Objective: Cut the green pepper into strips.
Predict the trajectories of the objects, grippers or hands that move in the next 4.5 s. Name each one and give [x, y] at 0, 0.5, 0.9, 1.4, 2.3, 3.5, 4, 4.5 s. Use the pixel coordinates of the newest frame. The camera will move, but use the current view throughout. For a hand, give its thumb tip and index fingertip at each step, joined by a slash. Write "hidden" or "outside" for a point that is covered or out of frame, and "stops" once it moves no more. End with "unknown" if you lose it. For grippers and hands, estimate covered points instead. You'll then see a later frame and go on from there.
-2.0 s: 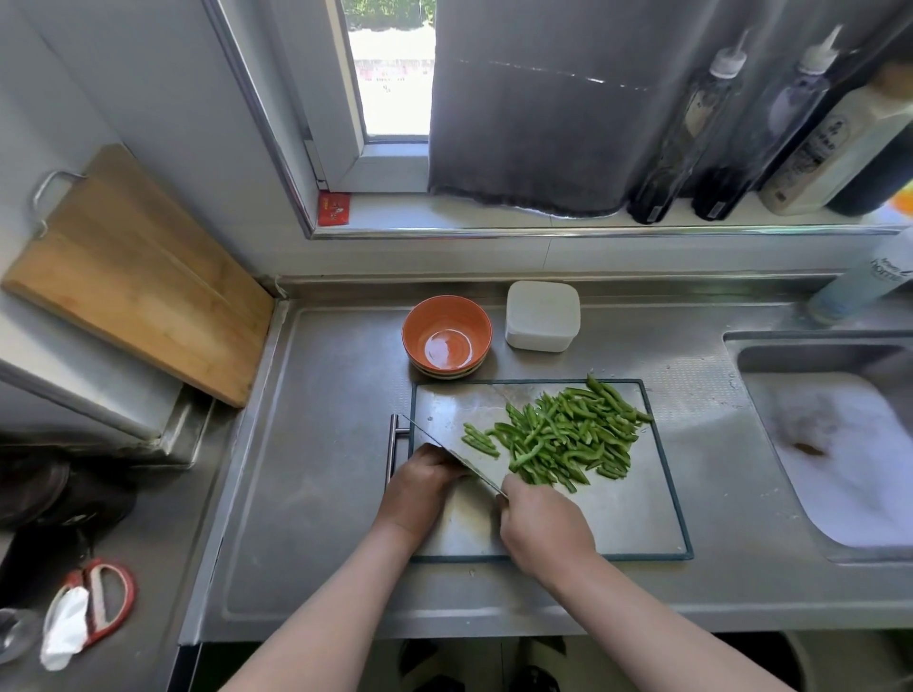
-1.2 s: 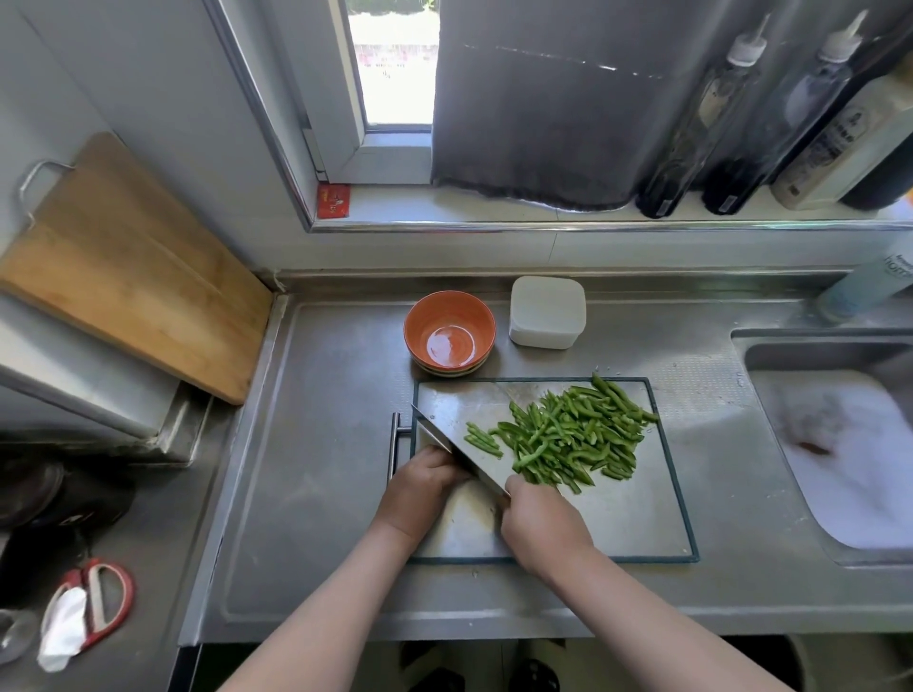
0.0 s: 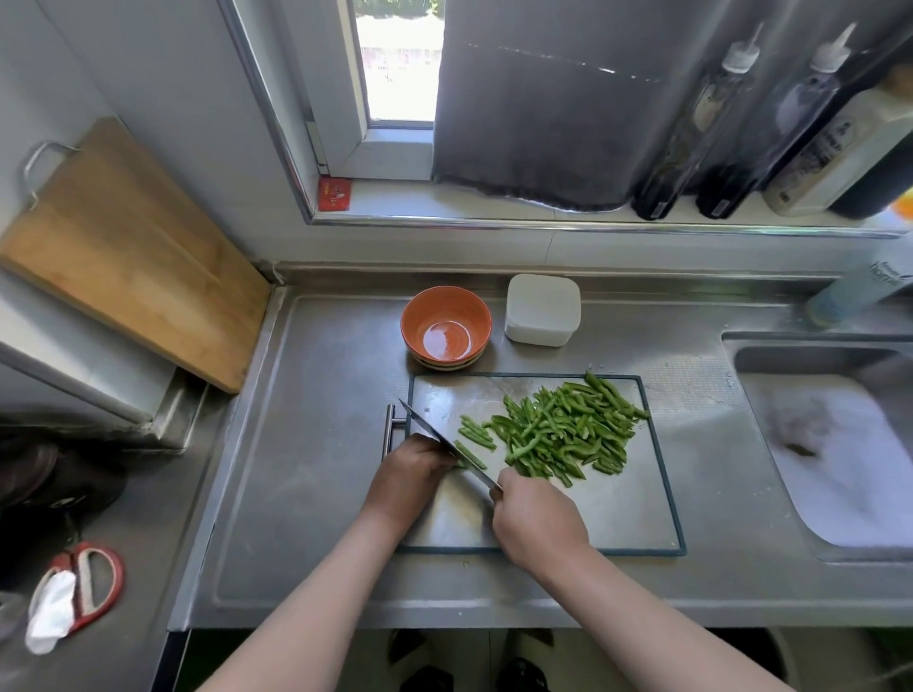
steel cleaver: [454, 451] [448, 438] [457, 438] [454, 454] [467, 439] [448, 454] [471, 439] [483, 444]
left hand: [454, 465]/[457, 464] [449, 467]/[455, 470] [450, 464]/[453, 468] [447, 459]/[448, 462] [444, 467]/[450, 468] [439, 465]/[440, 462] [455, 463]/[455, 458] [432, 397]/[443, 392]
right hand: [508, 494]/[505, 498] [498, 486]/[490, 487] [507, 484]/[497, 489] [502, 489]/[503, 498] [506, 482]/[502, 491] [502, 499]/[491, 500] [501, 469]/[508, 486] [557, 458]/[549, 445]

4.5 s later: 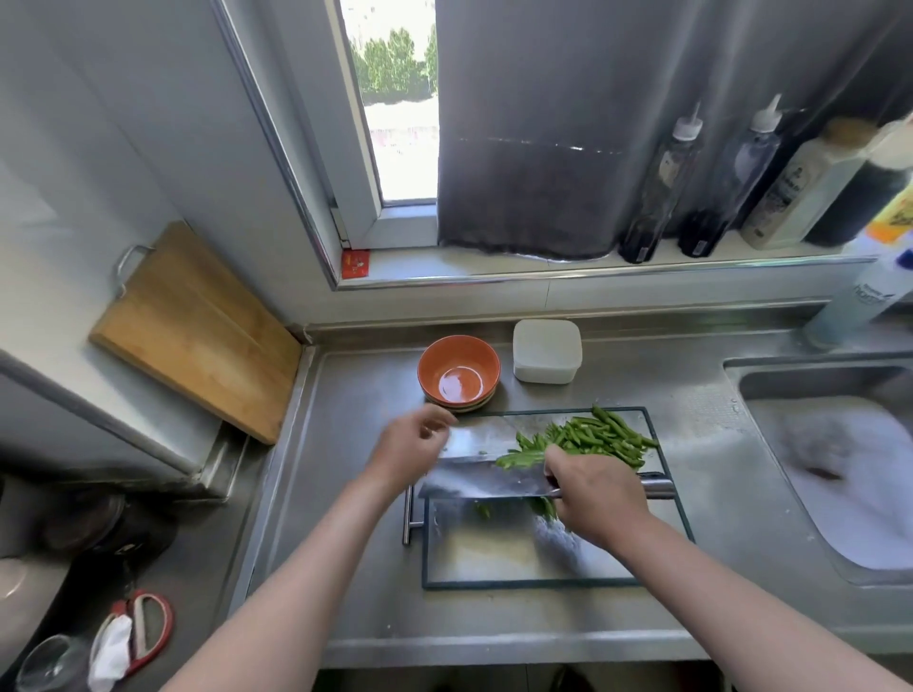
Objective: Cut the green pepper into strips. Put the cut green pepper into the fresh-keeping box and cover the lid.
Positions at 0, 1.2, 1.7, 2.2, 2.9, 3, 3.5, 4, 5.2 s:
steel cleaver: [499, 479] [548, 555] [545, 522] [532, 532] stops
translucent white box lid: [548, 344] [548, 344] [548, 344] [548, 344] [554, 346] [554, 347] [553, 352] [551, 350] [598, 346]
left hand: [446, 434]/[456, 429] [533, 563]/[520, 547] [501, 540]/[512, 523] [534, 411]/[535, 392] [515, 344]/[530, 327] [514, 350]/[531, 333] [523, 363]/[526, 321] [523, 368]/[519, 323] [577, 374]/[558, 327]
right hand: [565, 484]/[556, 473] [585, 571]/[604, 559] [581, 554]/[581, 532] [587, 416]/[584, 399] [524, 378]/[539, 349] [522, 379]/[539, 351] [525, 376]/[535, 349] [526, 370]/[535, 350] [628, 330]/[620, 317]

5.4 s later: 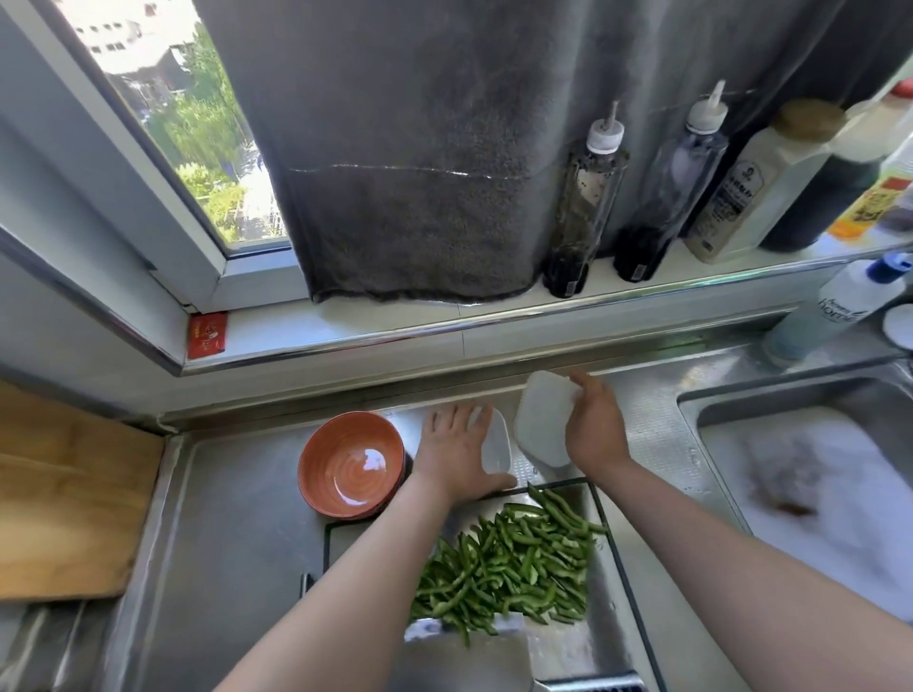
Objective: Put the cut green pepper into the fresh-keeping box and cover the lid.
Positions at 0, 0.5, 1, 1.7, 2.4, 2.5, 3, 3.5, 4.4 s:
steel cleaver: [474, 663] [474, 663] [493, 643] [589, 539] [605, 519] [605, 529] [575, 556] [536, 473] [531, 460]
green pepper strips: [508, 565] [508, 565] [508, 565] [508, 565] [509, 590] [506, 593] [486, 596] [502, 581] [491, 606]
left hand: [514, 477]/[487, 399] [513, 508]/[504, 462] [452, 673]/[471, 638] [470, 586]/[483, 579] [558, 581]/[553, 533] [563, 583]/[541, 510] [583, 593]/[531, 505] [536, 469]/[511, 421] [448, 496]/[456, 486]
right hand: [580, 407]/[571, 374] [565, 474]/[547, 449] outside/[549, 688] [675, 644]/outside [680, 570]/[692, 625] [675, 581]/[685, 638] [626, 604]/[636, 666] [573, 507]/[581, 560] [593, 504]/[610, 553]

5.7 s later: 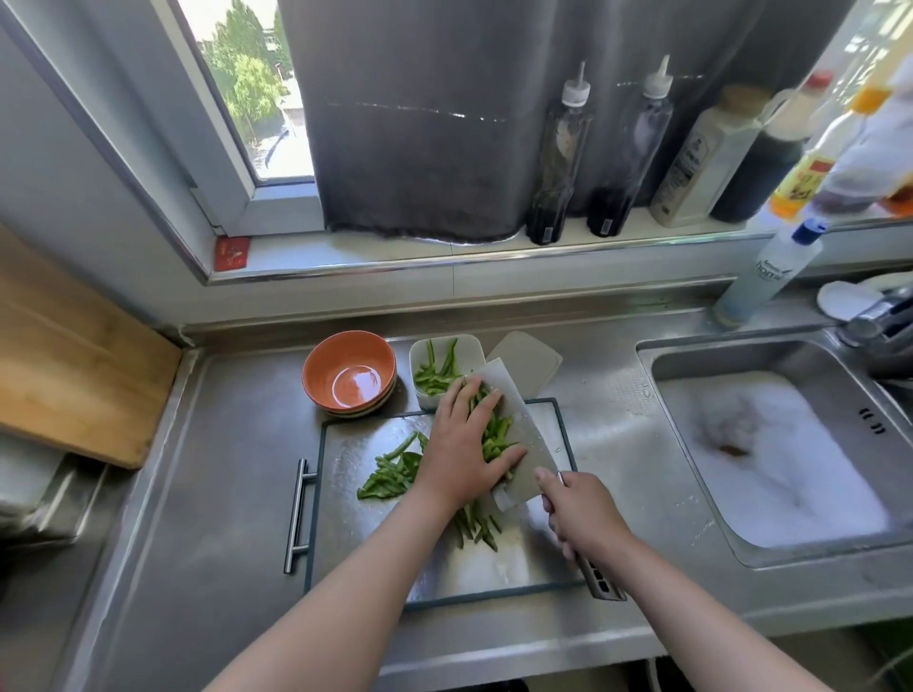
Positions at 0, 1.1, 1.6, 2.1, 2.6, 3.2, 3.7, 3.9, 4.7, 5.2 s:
steel cleaver: [519, 438] [491, 338] [490, 332] [490, 328] [477, 326] [479, 315] [480, 319] [472, 326] [536, 464] [517, 467]
green pepper strips: [478, 454] [433, 477] [433, 477] [433, 477] [433, 477] [433, 477] [433, 477] [433, 477] [442, 494] [444, 492]
left hand: [520, 444]/[495, 392] [443, 366]/[443, 364] [451, 374]/[451, 368] [437, 375]/[441, 372] [426, 379]/[427, 366] [405, 324]/[408, 320] [421, 383]/[422, 383] [423, 374]/[424, 379] [462, 452]/[453, 416] [478, 469]/[468, 426]
right hand: [542, 471]/[551, 508] [518, 360]/[520, 391] [519, 357]/[524, 388] [518, 352]/[525, 382] [508, 350]/[513, 383] [510, 339]/[517, 373] [508, 345]/[515, 376] [504, 351]/[512, 382] [570, 498]/[573, 544] [539, 506]/[548, 544]

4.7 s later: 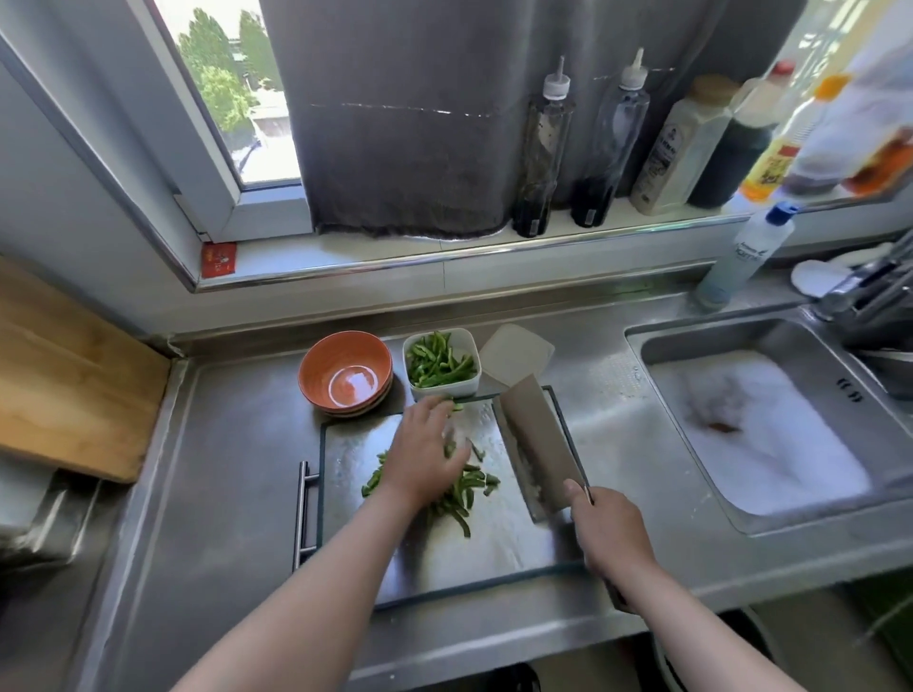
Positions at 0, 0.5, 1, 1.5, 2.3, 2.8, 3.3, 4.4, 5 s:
steel cleaver: [538, 449] [519, 454] [480, 473] [496, 381] [487, 334] [490, 330] [483, 341] [444, 481] [483, 360]
green pepper strips: [448, 485] [449, 483] [441, 465] [466, 370] [450, 339] [458, 359] [439, 358] [439, 358] [459, 342]
left hand: [465, 443]/[453, 408] [482, 458]/[468, 417] [483, 489]/[443, 419] [501, 389]/[475, 343] [469, 342]/[472, 323] [449, 343]/[446, 327] [409, 366]/[419, 360] [449, 482]/[413, 425] [485, 344]/[478, 315]
right hand: [573, 480]/[580, 524] [544, 490]/[555, 527] [491, 504]/[509, 539] [508, 410]/[519, 444] [504, 348]/[513, 378] [512, 347]/[523, 375] [512, 364]/[532, 394] [448, 516]/[458, 560] [492, 374]/[499, 407]

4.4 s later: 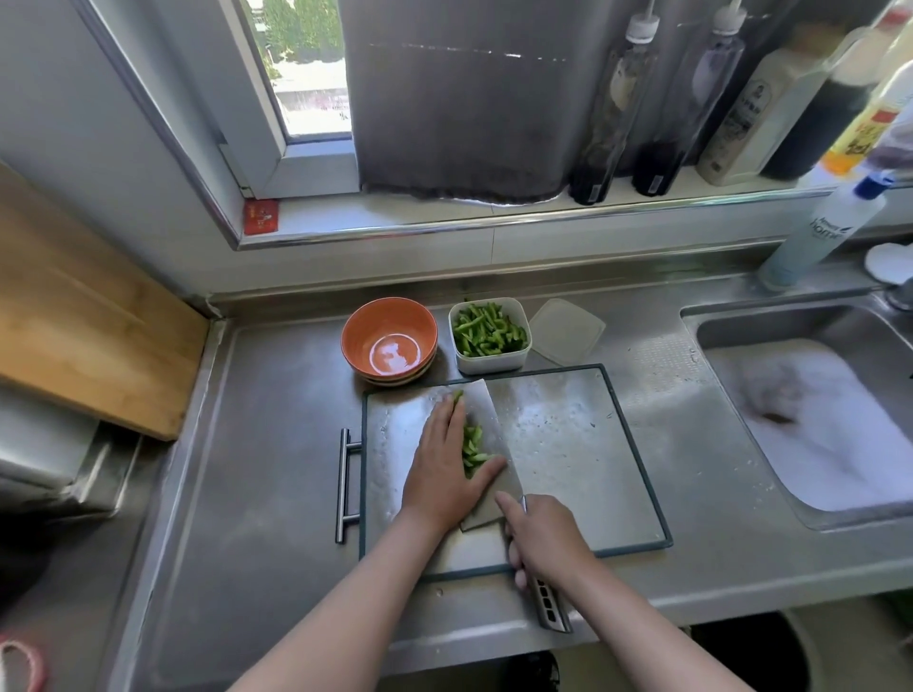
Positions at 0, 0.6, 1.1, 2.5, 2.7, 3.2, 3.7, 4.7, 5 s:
steel cleaver: [491, 457] [535, 335] [549, 320] [478, 430] [479, 433] [475, 443] stops
green pepper strips: [488, 331] [509, 313] [505, 322] [490, 330] stops
left hand: [502, 456]/[462, 396] [542, 315]/[533, 284] [514, 316]/[509, 301] [444, 474]/[448, 458] [439, 458]/[438, 458] [450, 354]/[458, 348] [477, 313]/[483, 300] [441, 283]/[453, 281] [471, 295]/[467, 284]
right hand: [500, 492]/[509, 537] [551, 346]/[559, 380] [577, 334]/[583, 365] [522, 466]/[542, 452] [519, 451]/[533, 441] [468, 363]/[494, 381] [501, 299]/[508, 313] [461, 299]/[478, 302] [502, 304]/[502, 304]

